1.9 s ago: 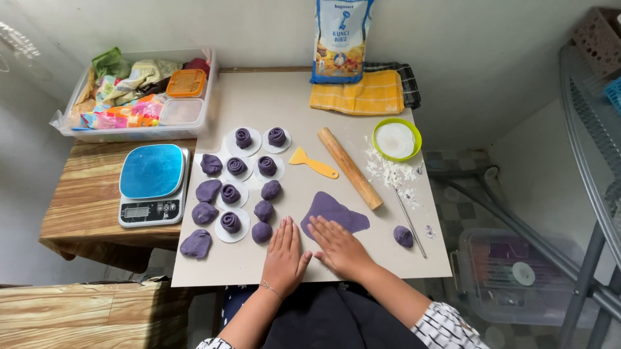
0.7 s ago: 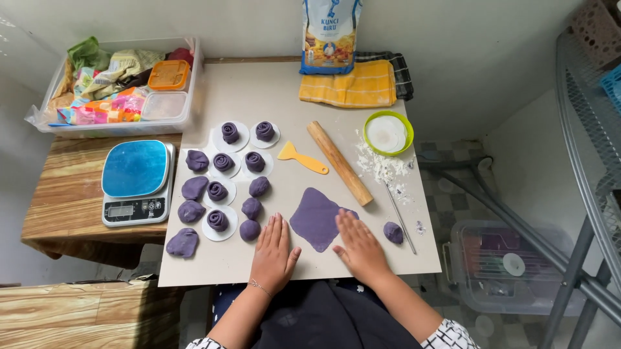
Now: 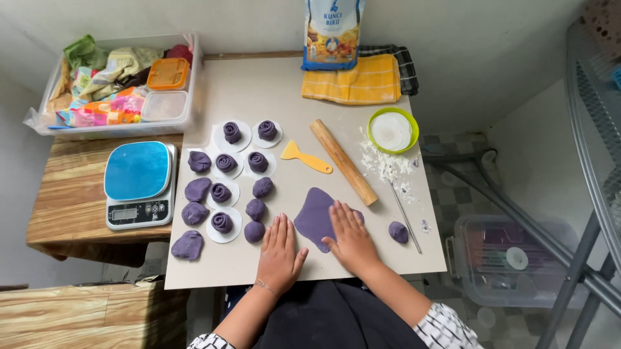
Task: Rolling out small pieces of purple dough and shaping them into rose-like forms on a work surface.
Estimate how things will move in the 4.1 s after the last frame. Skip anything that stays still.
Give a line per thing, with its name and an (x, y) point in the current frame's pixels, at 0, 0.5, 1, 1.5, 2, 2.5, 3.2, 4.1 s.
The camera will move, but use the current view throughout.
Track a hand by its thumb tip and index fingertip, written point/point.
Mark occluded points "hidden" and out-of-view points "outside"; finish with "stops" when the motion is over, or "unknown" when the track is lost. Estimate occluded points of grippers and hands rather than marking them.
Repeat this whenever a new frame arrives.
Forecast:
wooden rolling pin: (343, 163) (343, 163) (343, 163) (344, 161) (332, 188) (328, 220) (331, 198) (331, 219)
left hand: (306, 249)/(290, 221) (300, 247)/(287, 222) (303, 247)/(289, 222) (303, 246)/(289, 222) (300, 246)/(287, 222) (313, 225)/(297, 197) (317, 168)/(300, 151) (322, 219)/(307, 191)
right hand: (322, 238)/(332, 207) (290, 238)/(288, 210) (304, 218)/(310, 190) (349, 189)/(357, 167) (373, 210)/(358, 191) (349, 210)/(355, 188) (350, 163)/(360, 143) (351, 205)/(363, 183)

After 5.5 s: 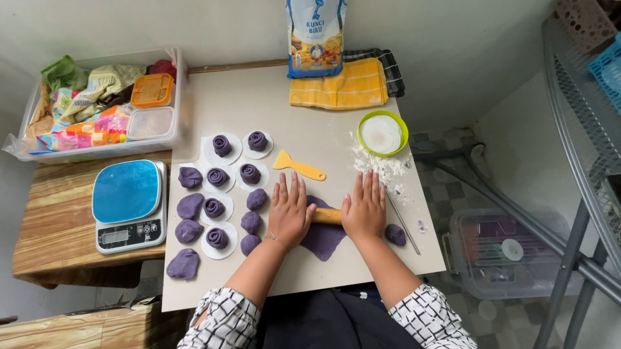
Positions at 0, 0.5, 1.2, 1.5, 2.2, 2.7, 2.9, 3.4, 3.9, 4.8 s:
wooden rolling pin: (328, 216) (330, 202) (326, 216) (324, 221) (325, 188) (324, 196) (324, 205) (326, 220) stops
flat purple dough sheet: (323, 229) (323, 229) (323, 229) (323, 229) (323, 229) (323, 229) (323, 229) (321, 236) (319, 239) (317, 240)
left hand: (317, 205)/(303, 181) (318, 172)/(303, 155) (314, 205)/(302, 184) (314, 229)/(298, 203) (304, 159)/(287, 143) (307, 177)/(290, 159) (306, 193)/(293, 174) (311, 230)/(297, 205) (306, 226)/(296, 202) (306, 222)/(296, 202)
right hand: (347, 197)/(360, 174) (353, 172)/(369, 150) (341, 200)/(356, 176) (339, 207)/(350, 182) (337, 147)/(342, 123) (334, 161)/(342, 138) (334, 178)/(342, 156) (337, 207)/(344, 185) (310, 230)/(306, 218) (306, 225)/(305, 219)

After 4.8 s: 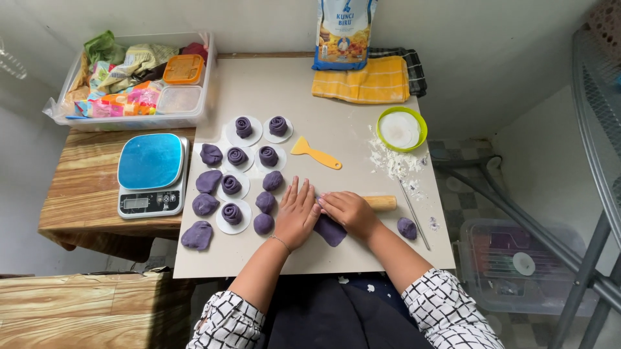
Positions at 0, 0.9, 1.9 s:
right hand: (321, 209)/(320, 203) (322, 194)/(326, 193) (320, 184)/(324, 187)

